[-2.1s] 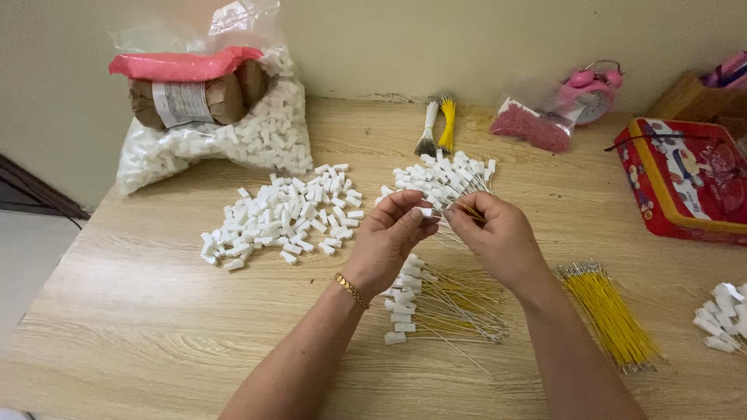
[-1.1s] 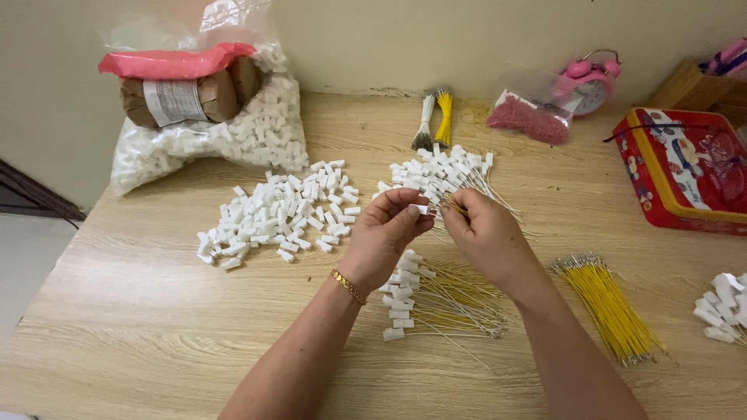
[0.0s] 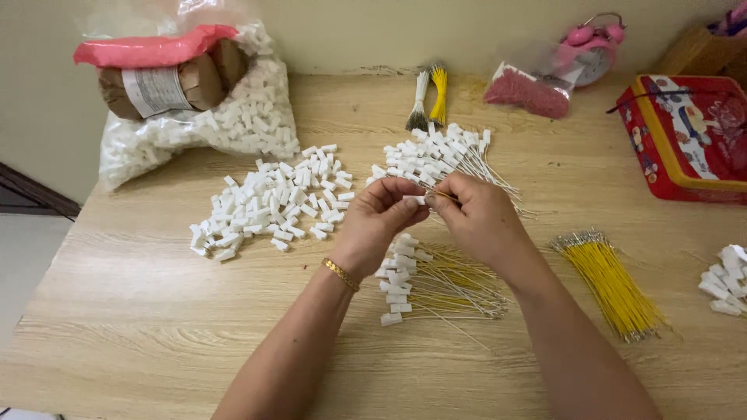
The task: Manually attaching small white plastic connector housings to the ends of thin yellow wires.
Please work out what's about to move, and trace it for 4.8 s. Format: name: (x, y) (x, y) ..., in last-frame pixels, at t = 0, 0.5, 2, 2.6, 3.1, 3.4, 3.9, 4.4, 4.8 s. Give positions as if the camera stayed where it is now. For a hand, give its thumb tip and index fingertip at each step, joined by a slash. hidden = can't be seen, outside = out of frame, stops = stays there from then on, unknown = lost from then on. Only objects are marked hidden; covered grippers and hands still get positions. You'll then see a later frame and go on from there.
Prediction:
clear bag of small red parts: (529, 89) (529, 89) (521, 86) (489, 82) stops
white connector with wire: hidden hidden hidden hidden (419, 201) (419, 218) (416, 223) stops
left hand: (412, 200)/(411, 185) (394, 214)/(397, 207) (433, 183)/(434, 174) (427, 182)/(434, 170) (418, 204)/(418, 192) (412, 218)/(415, 204) (404, 219)/(413, 207) (408, 221)/(415, 210) (410, 222)/(417, 212)
right hand: (435, 205)/(436, 206) (471, 168)/(470, 145) (536, 104)/(540, 105) (500, 91)/(502, 92) (454, 200)/(450, 199) (443, 223)/(439, 226) (440, 228)/(439, 231) (438, 231)/(437, 235) (436, 232)/(437, 235)

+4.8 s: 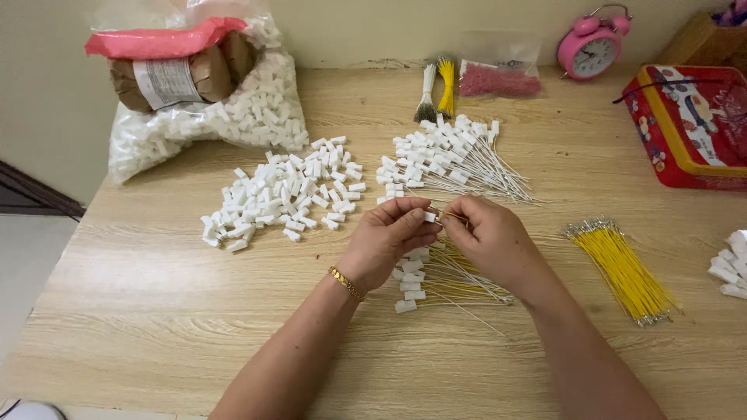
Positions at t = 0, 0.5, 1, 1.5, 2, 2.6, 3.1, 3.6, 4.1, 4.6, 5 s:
small bunch of yellow wires: hidden hidden hidden hidden hidden hidden hidden hidden hidden (640, 223) (667, 197)
white connector with wire: (428, 217) (406, 211) (406, 211) hidden hidden hidden hidden hidden hidden hidden hidden
left hand: (419, 212)/(425, 203) (389, 194)/(390, 176) (384, 208)/(380, 196) (416, 221)/(413, 209) (413, 217)/(418, 209) (416, 219)/(420, 210) (415, 221)/(417, 216) (386, 196)/(387, 183) (395, 201)/(399, 197) (395, 202)/(399, 198) (395, 206)/(394, 201)
right hand: (445, 222)/(446, 226) (452, 236)/(445, 240) (459, 220)/(454, 209) (447, 223)/(442, 220) (447, 226)/(444, 222) (445, 224)/(440, 221) (443, 229)/(440, 229) (440, 245)/(442, 245) (614, 233)/(626, 230) (641, 240)/(648, 245) (661, 213)/(660, 215)

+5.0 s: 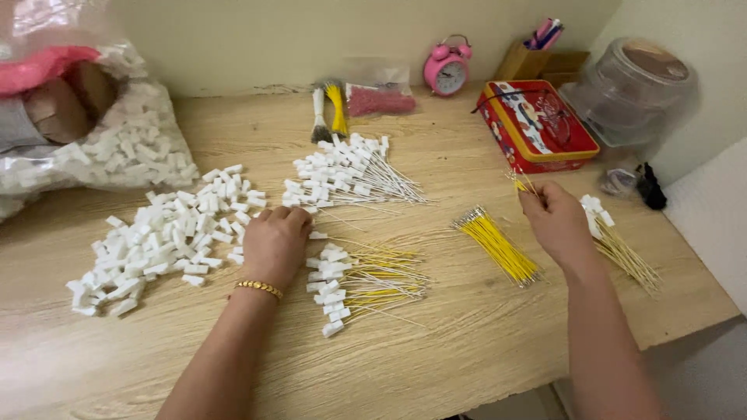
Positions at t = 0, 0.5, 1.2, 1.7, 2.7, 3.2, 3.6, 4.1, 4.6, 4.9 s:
small bunch of yellow wires: (523, 186) (516, 184) (364, 211) (359, 213) (358, 216) (356, 221) (354, 216) (352, 221) (379, 192) (391, 175)
white connector with wire: hidden (302, 209) (318, 215) (324, 223) (326, 222) (328, 223) (331, 223) (332, 224) (332, 244) (317, 235)
left hand: (308, 226)/(307, 221) (301, 218)/(303, 206) (317, 219)/(318, 204) (322, 219)/(324, 213) (317, 216)/(323, 212) (318, 217)/(322, 214) (321, 219)/(324, 215) (323, 221)/(326, 216) (328, 246)/(326, 242) (301, 214)/(299, 205)
right hand: (521, 198)/(522, 200) (502, 188)/(506, 194) (349, 225)/(349, 216) (344, 229)/(344, 224) (345, 226)/(345, 224) (350, 231)/(350, 230) (344, 226)/(348, 229) (343, 229)/(347, 232) (374, 187)/(370, 199) (390, 175)/(387, 184)

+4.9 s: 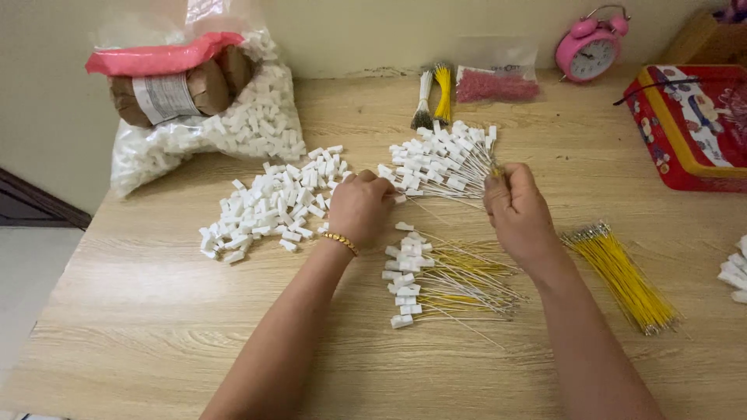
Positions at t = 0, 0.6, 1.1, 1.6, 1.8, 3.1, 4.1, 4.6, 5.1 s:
small bunch of yellow wires: (496, 173) (466, 202) (463, 211) (456, 218) (458, 214) (447, 219) (482, 199) (464, 206) (454, 215)
white connector with wire: hidden (398, 187) (415, 215) (413, 220) (411, 216) (418, 222) hidden hidden hidden
left hand: (391, 203)/(390, 193) (400, 195)/(397, 181) (414, 216)/(417, 206) (408, 220)/(416, 210) (406, 216)/(410, 203) (409, 215)/(415, 211) (409, 200)/(410, 193) (425, 219)/(424, 207) (415, 216)/(416, 203)
right hand: (495, 173)/(489, 182) (449, 209)/(448, 206) (442, 221)/(442, 214) (435, 225)/(435, 221) (439, 223)/(439, 216) (436, 229)/(434, 227) (456, 205)/(458, 196) (444, 220)/(442, 210) (437, 222)/(438, 223)

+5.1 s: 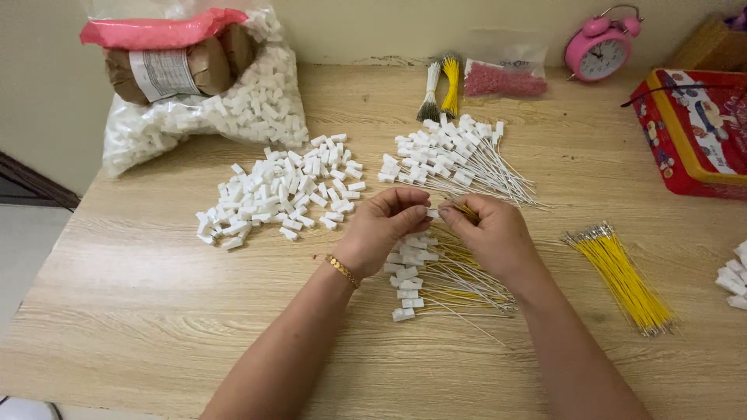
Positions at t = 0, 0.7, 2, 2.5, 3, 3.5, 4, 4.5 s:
small bunch of yellow wires: (463, 210) (474, 205) (467, 201) (482, 197) (466, 205) (470, 205) (468, 205) (463, 205)
white connector with wire: (431, 213) (427, 209) (412, 213) (412, 213) hidden hidden hidden hidden
left hand: (423, 210)/(425, 196) (415, 204)/(416, 191) (384, 182)/(384, 173) (392, 185)/(396, 177) (427, 206)/(429, 200) (425, 208)/(427, 194) (418, 205)/(423, 193) (416, 202)/(422, 202)
right hand: (446, 216)/(446, 218) (448, 216)/(452, 211) (458, 206)/(454, 216) (464, 205)/(461, 200) (451, 212)/(450, 210) (449, 216)/(449, 211) (448, 215)/(450, 207) (446, 217)/(443, 212)

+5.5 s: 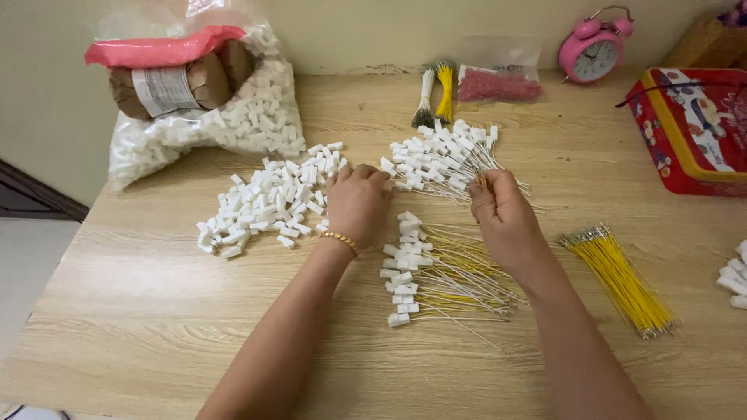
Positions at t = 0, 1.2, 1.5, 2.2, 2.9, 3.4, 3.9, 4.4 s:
small bunch of yellow wires: (481, 182) (453, 211) (455, 207) (445, 209) (462, 193) (470, 195) (468, 209) (465, 207)
white connector with wire: hidden hidden hidden hidden hidden (407, 193) (414, 203) (421, 208)
left hand: (389, 191)/(387, 179) (409, 202)/(418, 207) (408, 200)/(416, 200) (410, 196)/(414, 203) (402, 190)/(398, 181) (412, 197)/(408, 188) (410, 202)/(414, 195) (410, 202)/(418, 200)
right hand: (472, 188)/(468, 192) (441, 221)/(440, 216) (442, 217)/(438, 214) (441, 213)/(439, 215) (454, 205)/(450, 207) (455, 202)/(453, 207) (447, 210)/(447, 206) (444, 207)/(443, 208)

